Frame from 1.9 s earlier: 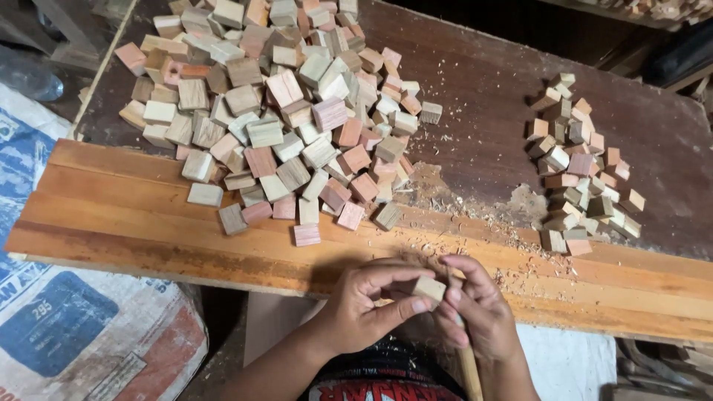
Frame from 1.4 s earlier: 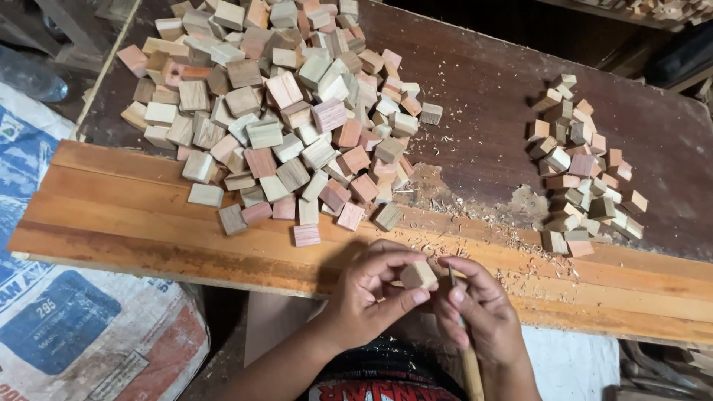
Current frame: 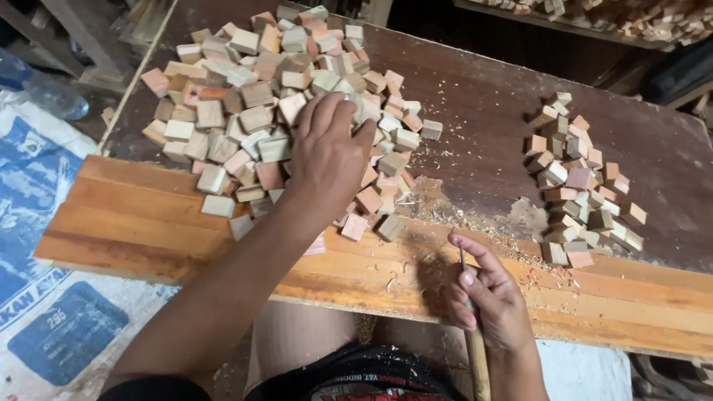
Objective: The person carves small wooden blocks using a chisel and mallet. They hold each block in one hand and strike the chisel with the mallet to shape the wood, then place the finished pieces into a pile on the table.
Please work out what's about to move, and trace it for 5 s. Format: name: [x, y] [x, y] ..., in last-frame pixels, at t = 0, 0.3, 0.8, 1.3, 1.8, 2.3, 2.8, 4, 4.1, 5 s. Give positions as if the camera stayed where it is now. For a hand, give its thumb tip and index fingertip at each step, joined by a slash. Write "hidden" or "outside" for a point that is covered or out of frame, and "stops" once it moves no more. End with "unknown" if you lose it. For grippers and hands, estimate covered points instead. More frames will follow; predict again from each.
wooden-handled carving knife: [474, 332] [529, 331] [563, 343] [487, 337] [483, 342] [497, 350] [504, 348] [469, 357] [465, 358] [479, 350]
pale wooden block: [368, 171] [338, 109] stops
light tan wooden block: hidden hidden hidden [461, 248] [450, 262] [443, 266] [441, 287] [431, 275] stops
left hand: [363, 144]/[372, 123] [499, 181]/[504, 168] [517, 208]/[530, 205] [457, 262]/[458, 235] [451, 278]/[446, 258] [439, 284]/[439, 261] [437, 303]/[441, 281] [434, 297]/[429, 271] [430, 296]/[424, 271] [426, 290]/[443, 264]
right hand: [463, 280]/[456, 238] [538, 279]/[534, 239] [580, 296]/[571, 261] [476, 289]/[470, 246] [466, 292]/[460, 253] [494, 306]/[493, 269] [504, 302]/[503, 255] [454, 318]/[442, 259] [444, 320]/[437, 260] [472, 305]/[468, 258]

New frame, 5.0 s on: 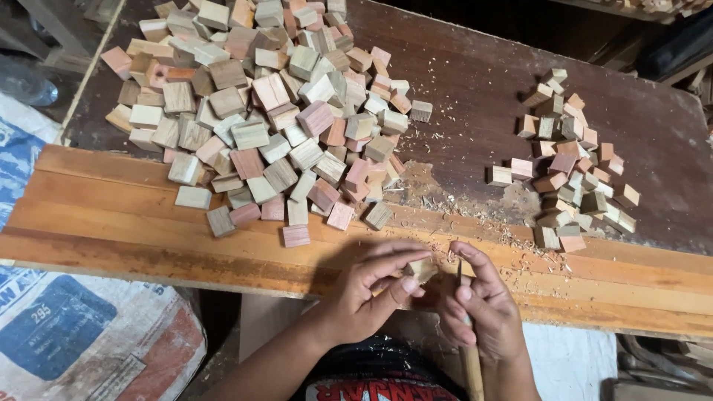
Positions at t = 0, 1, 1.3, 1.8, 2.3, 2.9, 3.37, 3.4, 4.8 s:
wooden-handled carving knife: [468, 340] [457, 346] [464, 340] [461, 344] [450, 349] [466, 352] [456, 345] stops
light tan wooden block: [421, 268] [424, 271] [429, 284] [417, 264] [424, 265] [421, 278] stops
left hand: [412, 282]/[430, 254] [414, 276]/[428, 256] [417, 288]/[431, 266] [414, 281]/[403, 268] [416, 284]/[406, 275] [419, 289]/[411, 265] [422, 294]/[412, 271] [424, 297]/[414, 274] [419, 301]/[417, 275]
right hand: [461, 294]/[457, 246] [439, 305]/[432, 262] [456, 290]/[448, 260] [447, 299]/[434, 257] [427, 301]/[425, 254] [454, 309]/[442, 256] [436, 298]/[427, 266] [438, 295]/[430, 267] [441, 303]/[431, 269]

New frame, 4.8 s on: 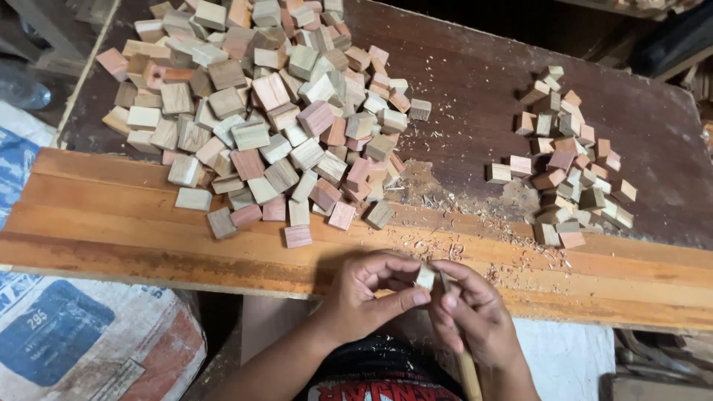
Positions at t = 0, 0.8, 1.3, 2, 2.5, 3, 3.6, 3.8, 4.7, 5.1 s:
wooden-handled carving knife: [460, 343] [461, 344] [454, 350] [460, 354] [459, 350] [454, 354] [452, 343] [454, 340] [476, 327] [469, 314]
light tan wooden block: [424, 277] [417, 270] [413, 271] [416, 276] [416, 273] [420, 272] [417, 268] [414, 263] [429, 307] hidden
left hand: [421, 299]/[419, 274] [403, 274]/[423, 256] [420, 288]/[424, 266] [416, 296]/[421, 271] [416, 288]/[414, 268] [418, 293]/[416, 263] [416, 289]/[417, 256] [415, 286]/[415, 252] [426, 325]/[428, 294] [340, 126]/[333, 110]
right hand: [443, 301]/[433, 267] [447, 300]/[440, 248] [434, 309]/[425, 261] [447, 319]/[437, 266] [447, 308]/[437, 270] [437, 315]/[427, 255] [435, 303]/[427, 263] [435, 300]/[427, 257] [466, 281]/[462, 241] [459, 261]/[458, 230]

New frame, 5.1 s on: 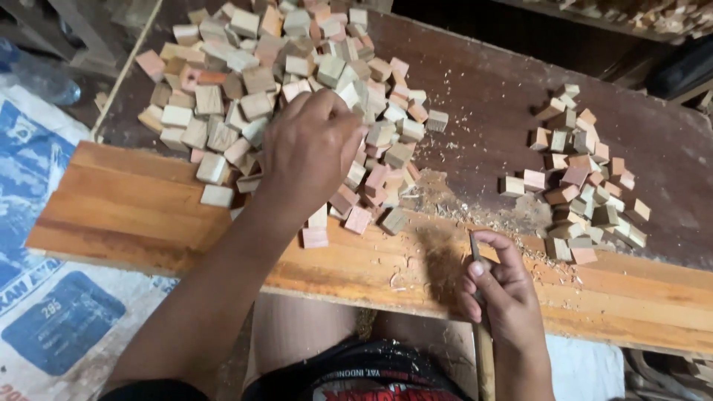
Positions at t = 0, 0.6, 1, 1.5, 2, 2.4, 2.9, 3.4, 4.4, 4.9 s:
wooden-handled carving knife: [481, 321] [527, 321] [535, 327] [478, 351] [485, 352] [481, 352] [474, 358] [473, 352] [478, 340] [472, 344]
beige wooden block: [513, 186] [532, 208] [543, 221] [451, 269] [455, 279] [447, 268] [448, 275] [450, 283] [441, 276] [445, 280]
left hand: [364, 131]/[359, 116] [510, 171]/[515, 166] [529, 228]/[525, 232] [442, 284]/[445, 262] [445, 290]/[451, 273] [457, 289]/[449, 256] [444, 297]/[441, 269] [445, 301]/[444, 277] [440, 293]/[448, 264] [438, 295]/[438, 260]
right hand: [474, 268]/[474, 238] [536, 267]/[532, 235] [550, 277]/[543, 235] [462, 308]/[452, 260] [469, 304]/[463, 274] [468, 306]/[461, 271] [457, 318]/[450, 267] [456, 310]/[451, 276] [466, 293]/[459, 264] [462, 298]/[455, 270]

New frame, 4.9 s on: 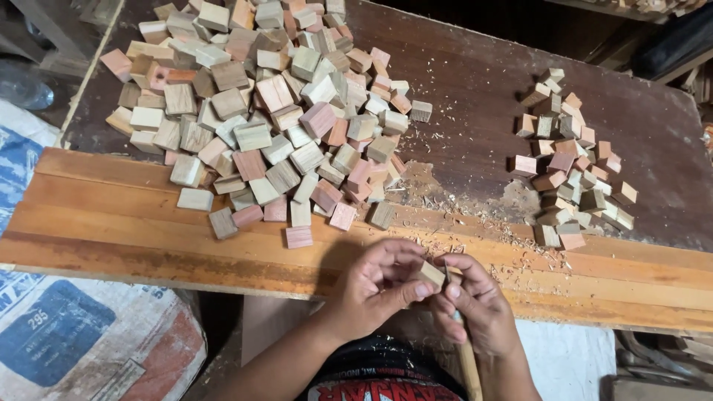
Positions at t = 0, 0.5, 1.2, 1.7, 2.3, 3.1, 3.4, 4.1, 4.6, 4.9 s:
wooden-handled carving knife: [461, 338] [456, 349] [458, 346] [446, 343] [450, 349] [452, 349] [454, 340] [453, 342] [456, 277] [472, 294]
beige wooden block: [430, 276] [429, 268] [412, 258] [410, 265] [419, 273] [420, 268] [415, 274] [422, 275] [389, 222] [370, 191]
left hand: [423, 291]/[423, 255] [425, 291]/[425, 259] [417, 282]/[410, 247] [410, 283]/[407, 249] [414, 292]/[418, 260] [405, 276]/[414, 253] [402, 279]/[412, 258] [416, 293]/[416, 269] [342, 154]/[336, 123] [370, 141]/[366, 112]
right hand: [450, 292]/[441, 264] [441, 308]/[433, 257] [446, 304]/[428, 272] [427, 300]/[420, 259] [434, 311]/[425, 259] [437, 310]/[428, 260] [439, 298]/[427, 270] [438, 301]/[430, 264] [427, 199]/[418, 155] [450, 225]/[443, 181]

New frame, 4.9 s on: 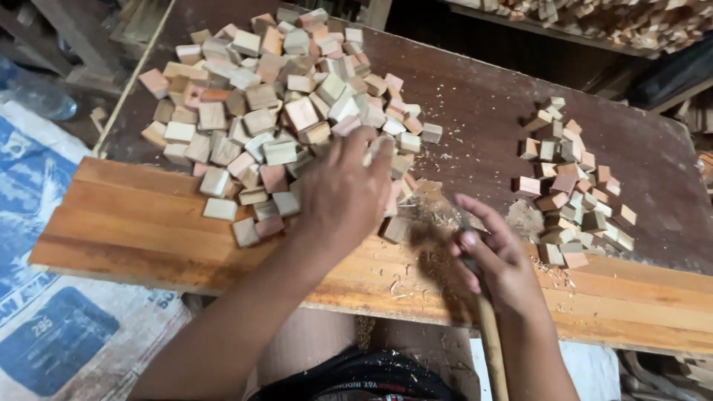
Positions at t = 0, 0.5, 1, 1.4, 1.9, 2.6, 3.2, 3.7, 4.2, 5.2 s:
wooden-handled carving knife: [483, 306] [550, 335] [481, 344] [474, 350] [488, 364] [479, 359] [473, 346] [466, 361] [469, 364] [465, 358]
beige wooden block: [388, 205] [360, 159] stops
pink wooden block: [527, 186] [492, 221] [455, 258] [441, 268] [447, 279] [449, 293] [455, 304] [431, 277] stops
left hand: [389, 159]/[387, 131] [520, 198]/[521, 195] [453, 272]/[449, 263] [445, 284]/[436, 276] [441, 299]/[443, 267] [442, 311]/[442, 285] [450, 328]/[456, 300] [431, 293]/[433, 266] [434, 296]/[431, 275] [434, 299]/[431, 271]
right hand: [463, 239]/[456, 198] [559, 289]/[551, 258] [465, 294]/[456, 249] [453, 300]/[443, 267] [484, 316]/[465, 263] [460, 314]/[449, 283] [458, 295]/[451, 266] [450, 319]/[440, 274] [454, 323]/[443, 275] [447, 314]/[438, 276]

